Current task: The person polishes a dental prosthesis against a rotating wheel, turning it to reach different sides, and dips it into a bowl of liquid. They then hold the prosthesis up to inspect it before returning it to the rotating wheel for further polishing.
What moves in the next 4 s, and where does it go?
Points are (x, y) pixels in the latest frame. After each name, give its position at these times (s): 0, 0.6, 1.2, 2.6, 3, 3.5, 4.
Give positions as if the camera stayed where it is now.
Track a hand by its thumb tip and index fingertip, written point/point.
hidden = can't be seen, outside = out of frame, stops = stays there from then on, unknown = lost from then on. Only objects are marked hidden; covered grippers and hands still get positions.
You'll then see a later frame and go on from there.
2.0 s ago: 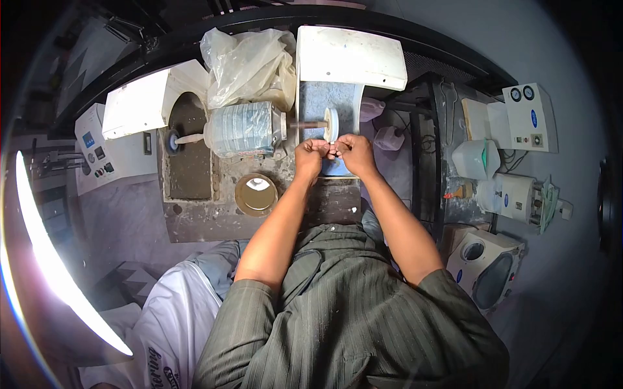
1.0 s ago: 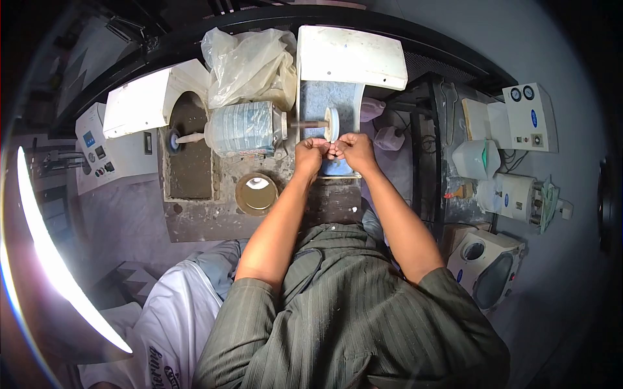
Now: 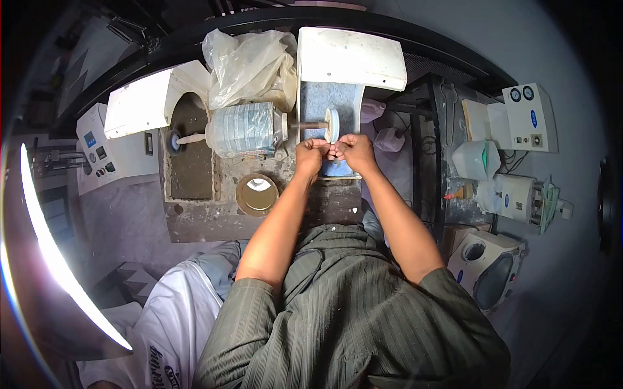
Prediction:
left hand: (328, 143)/(328, 143) (327, 145)/(327, 144) (327, 144)/(326, 143) (324, 143)/(325, 142) (321, 149)/(322, 147) (326, 149)/(328, 147) (334, 159)/(337, 148)
right hand: (337, 143)/(336, 145) (336, 144)/(336, 145) (339, 145)/(339, 143) (332, 144)/(332, 146) (336, 157)/(335, 153) (338, 161)/(340, 157) (338, 162)/(339, 157)

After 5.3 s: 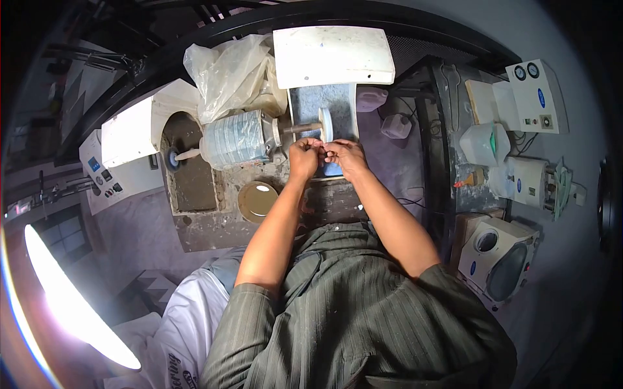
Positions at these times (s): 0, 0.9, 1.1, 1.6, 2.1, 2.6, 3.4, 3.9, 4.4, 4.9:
right hand: (325, 144)/(326, 145) (328, 143)/(329, 144) (332, 145)/(333, 145) (326, 143)/(328, 144) (335, 145)/(335, 145) (328, 142)/(331, 144) (332, 146)/(335, 147) (339, 146)/(340, 146) (339, 145)/(341, 147) (329, 144)/(333, 146)

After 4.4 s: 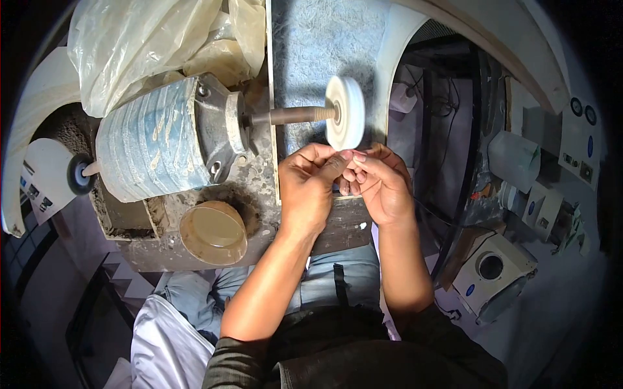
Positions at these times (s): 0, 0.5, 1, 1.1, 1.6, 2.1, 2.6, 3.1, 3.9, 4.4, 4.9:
small pink dental prosthesis: (351, 154) (337, 152) (344, 152) (348, 153) (336, 152) (327, 147) (344, 153) (350, 152) (353, 150) (354, 148) (349, 150)
left hand: (348, 153)/(350, 157) (328, 150)/(332, 149) (337, 150)/(341, 151) (341, 152)/(345, 152) (328, 146)/(333, 148) (320, 146)/(327, 148) (340, 151)/(343, 151) (345, 152)/(346, 156) (348, 149)/(352, 153) (348, 148)/(349, 155) (342, 149)/(346, 153)
right hand: (364, 155)/(365, 159) (344, 151)/(352, 155) (355, 153)/(359, 156) (358, 154)/(361, 156) (343, 149)/(347, 152) (336, 151)/(341, 152) (355, 152)/(357, 154) (358, 156)/(362, 152) (361, 151)/(362, 150) (363, 151)/(365, 147) (358, 152)/(358, 150)

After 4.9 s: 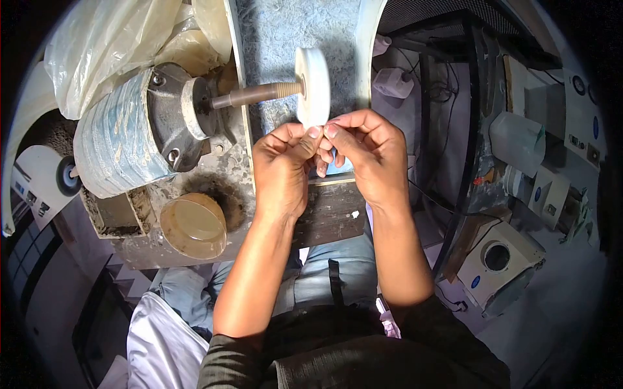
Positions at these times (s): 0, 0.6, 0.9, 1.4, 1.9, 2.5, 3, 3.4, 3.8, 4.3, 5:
small pink dental prosthesis: (323, 128) (317, 128) (322, 127) (304, 128) (326, 126) (311, 130) (316, 129) (310, 130) (297, 130) (303, 130) (308, 132)
left hand: (316, 128)/(321, 132) (309, 130)/(315, 134) (315, 130)/(321, 132) (299, 129)/(306, 130) (320, 129)/(323, 136) (304, 129)/(311, 132) (310, 128)/(316, 130) (306, 126)/(312, 128) (292, 130)/(292, 127) (295, 128)/(305, 128) (298, 137)/(310, 132)
right hand: (332, 129)/(333, 127) (324, 130)/(326, 128) (331, 128)/(332, 126) (315, 130)/(322, 130) (333, 129)/(338, 126) (319, 130)/(326, 129) (324, 128)/(329, 128) (320, 126)/(325, 127) (305, 131)/(308, 131) (315, 129)/(315, 128) (319, 132)/(319, 131)

